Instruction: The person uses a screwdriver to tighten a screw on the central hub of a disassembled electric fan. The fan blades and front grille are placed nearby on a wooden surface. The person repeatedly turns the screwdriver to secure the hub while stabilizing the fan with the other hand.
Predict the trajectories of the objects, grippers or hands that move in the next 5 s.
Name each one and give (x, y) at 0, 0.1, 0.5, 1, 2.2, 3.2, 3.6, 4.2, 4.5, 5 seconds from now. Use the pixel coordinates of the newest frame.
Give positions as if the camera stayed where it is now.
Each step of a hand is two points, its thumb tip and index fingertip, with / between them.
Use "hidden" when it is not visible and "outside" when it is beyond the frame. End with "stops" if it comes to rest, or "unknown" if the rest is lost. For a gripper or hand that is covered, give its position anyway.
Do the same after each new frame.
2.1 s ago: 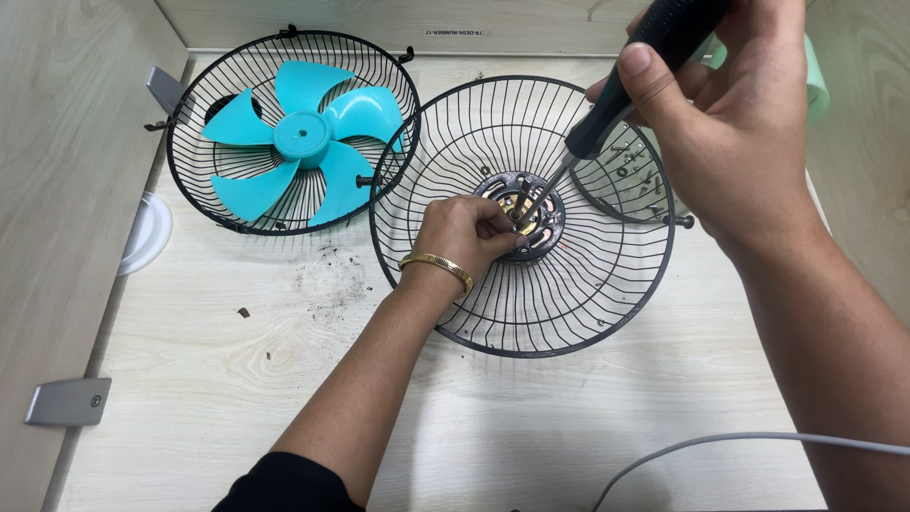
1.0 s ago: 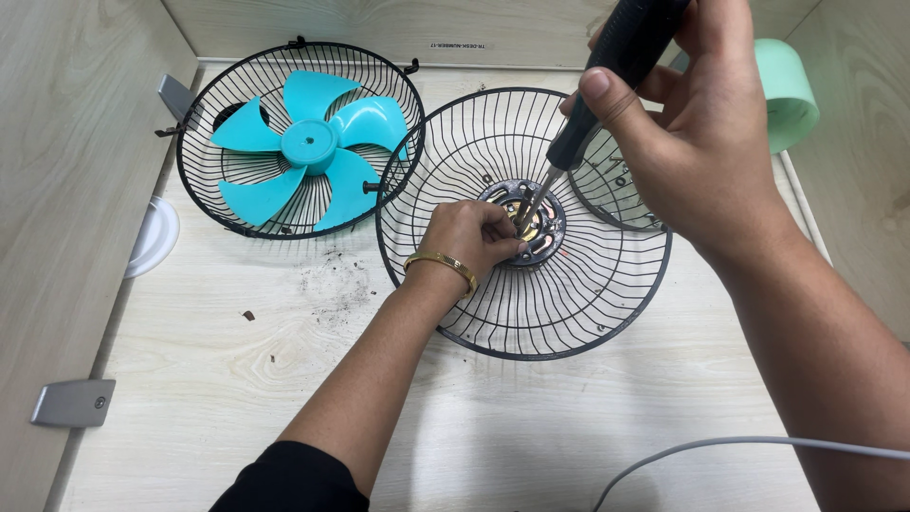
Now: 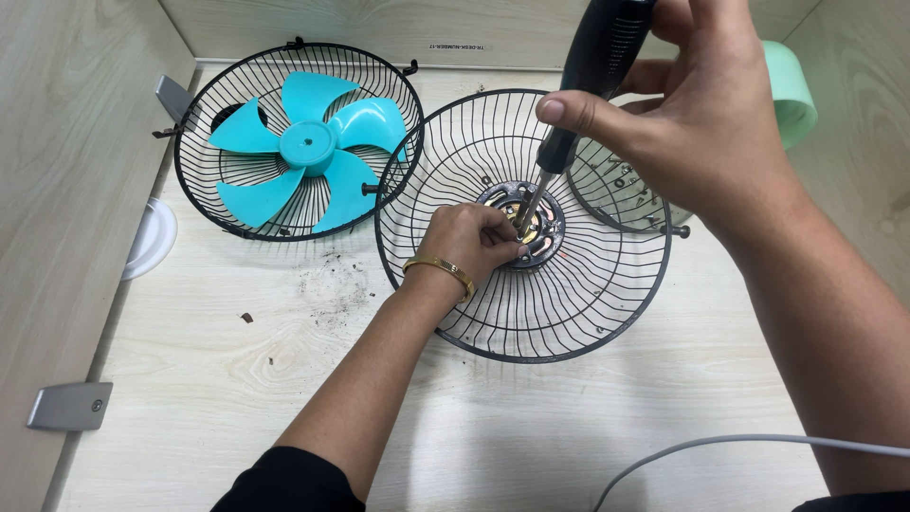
black-handled screwdriver: (574, 114) (574, 115) (581, 103) (556, 121) (555, 130) (572, 136) (575, 125) (576, 129) (572, 136) (586, 131)
left hand: (521, 251)/(515, 244) (522, 253)/(516, 244) (521, 251)/(513, 242) (525, 255)/(509, 249) (536, 278)/(487, 179) (538, 280)/(493, 182) (538, 275)/(487, 182) (544, 276)/(485, 181) (546, 274)/(487, 176) (538, 283)/(489, 180)
right hand: (544, 108)/outside (551, 112)/(618, 2) (606, 74)/outside (557, 98)/(541, 2) (569, 105)/(549, 2) (574, 79)/(622, 18) (605, 72)/outside (603, 67)/outside (569, 84)/(612, 6) (596, 92)/(643, 3)

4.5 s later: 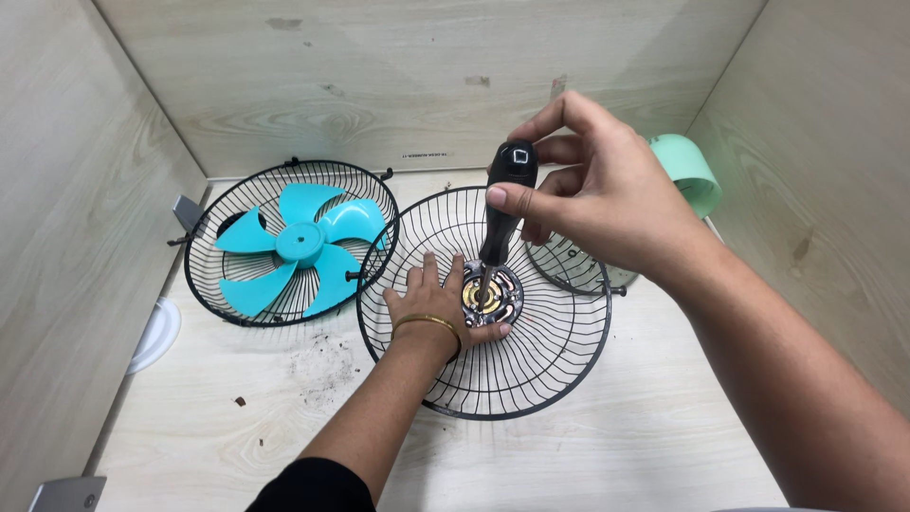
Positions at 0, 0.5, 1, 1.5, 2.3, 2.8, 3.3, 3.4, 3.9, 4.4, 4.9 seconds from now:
black-handled screwdriver: (500, 228) (511, 223) (503, 218) (493, 229) (489, 218) (488, 229) (489, 233) stops
left hand: (515, 340)/(458, 258) (509, 350)/(459, 261) (506, 347)/(457, 257) (488, 349)/(454, 255) (493, 354)/(461, 257) (492, 357)/(459, 257) stops
right hand: (490, 193)/(516, 139) (512, 196)/(537, 137) (502, 187)/(517, 154) (471, 202)/(504, 146) (487, 192)/(466, 146) (480, 204)/(484, 149) (472, 211)/(483, 155) (488, 208)/(475, 155) (479, 207)/(482, 152) (480, 213)/(488, 158) (476, 208)/(483, 147)

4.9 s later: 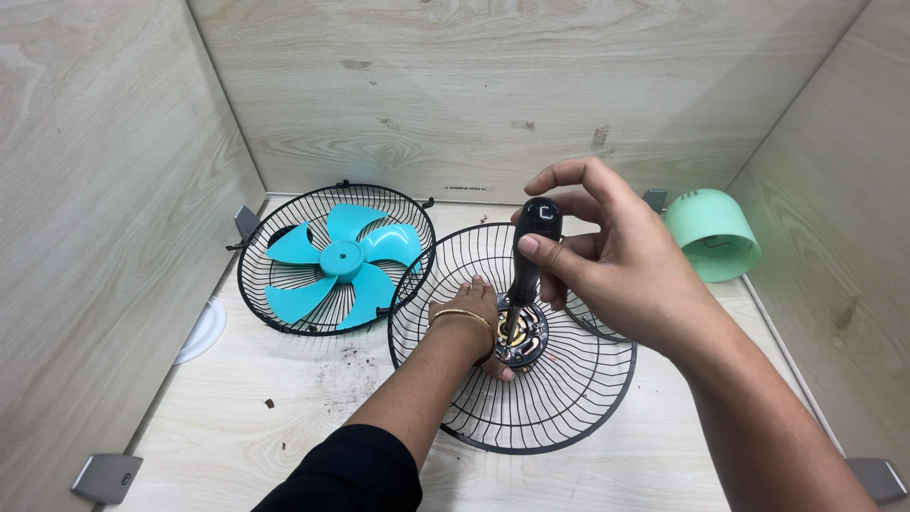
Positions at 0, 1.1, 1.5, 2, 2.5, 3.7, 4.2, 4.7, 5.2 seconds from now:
right hand: (523, 242)/(534, 188) (527, 244)/(545, 200) (536, 242)/(537, 201) (529, 236)/(525, 195) (521, 236)/(513, 192) (543, 237)/(528, 188) (542, 235)/(528, 193) (540, 239)/(538, 195) (546, 247)/(550, 212)

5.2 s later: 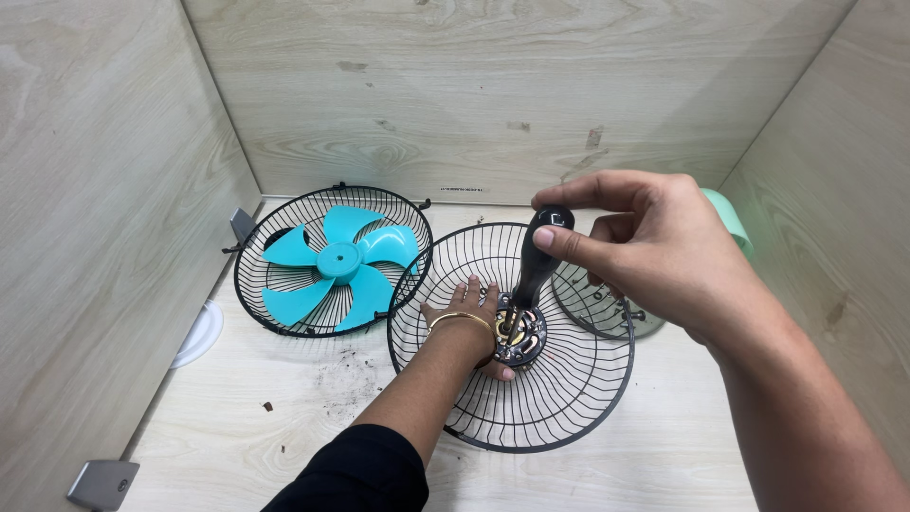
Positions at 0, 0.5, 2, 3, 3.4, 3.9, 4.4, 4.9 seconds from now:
right hand: (546, 247)/(549, 213) (549, 238)/(529, 197) (540, 242)/(536, 205) (532, 241)/(530, 212) (546, 239)/(549, 208) (558, 236)/(544, 194) (544, 227)/(532, 187) (549, 237)/(531, 188)

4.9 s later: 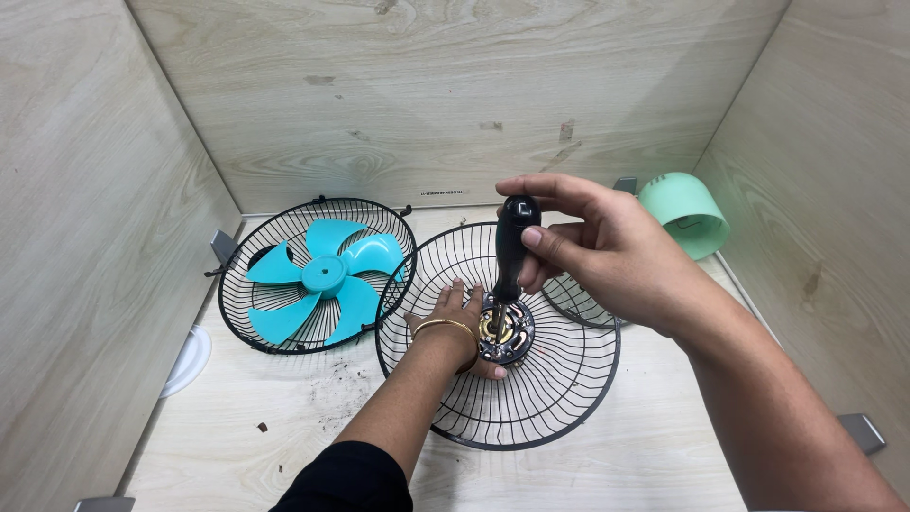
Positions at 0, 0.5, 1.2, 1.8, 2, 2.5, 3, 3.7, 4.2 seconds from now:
right hand: (524, 238)/(503, 190) (518, 236)/(503, 191) (524, 245)/(506, 196) (515, 247)/(504, 197) (512, 254)/(525, 210) (524, 252)/(519, 206) (523, 242)/(508, 195) (513, 244)/(523, 204) (515, 251)/(525, 207)

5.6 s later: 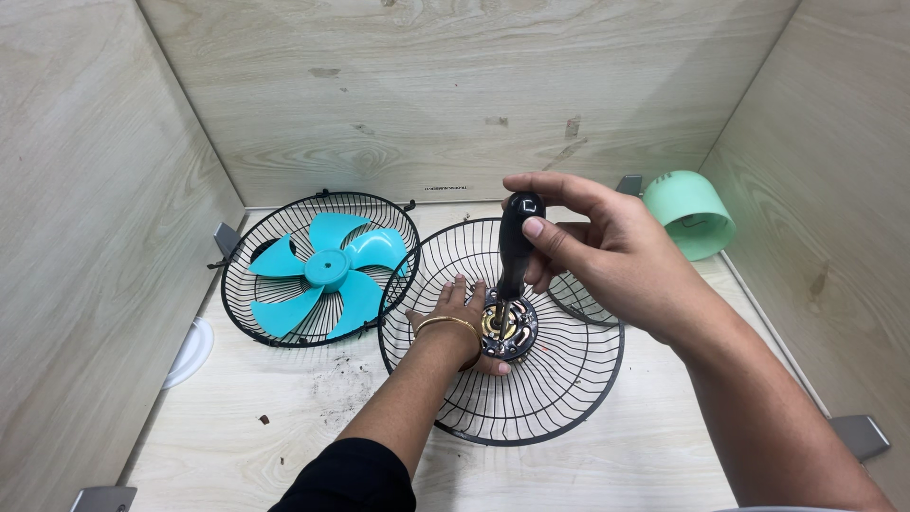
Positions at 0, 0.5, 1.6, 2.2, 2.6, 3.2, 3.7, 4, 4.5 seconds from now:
right hand: (525, 228)/(511, 184) (523, 237)/(519, 183) (524, 241)/(523, 186) (525, 242)/(512, 190) (517, 254)/(529, 203) (525, 252)/(531, 194) (522, 246)/(535, 194) (532, 246)/(521, 194) (529, 239)/(513, 181)

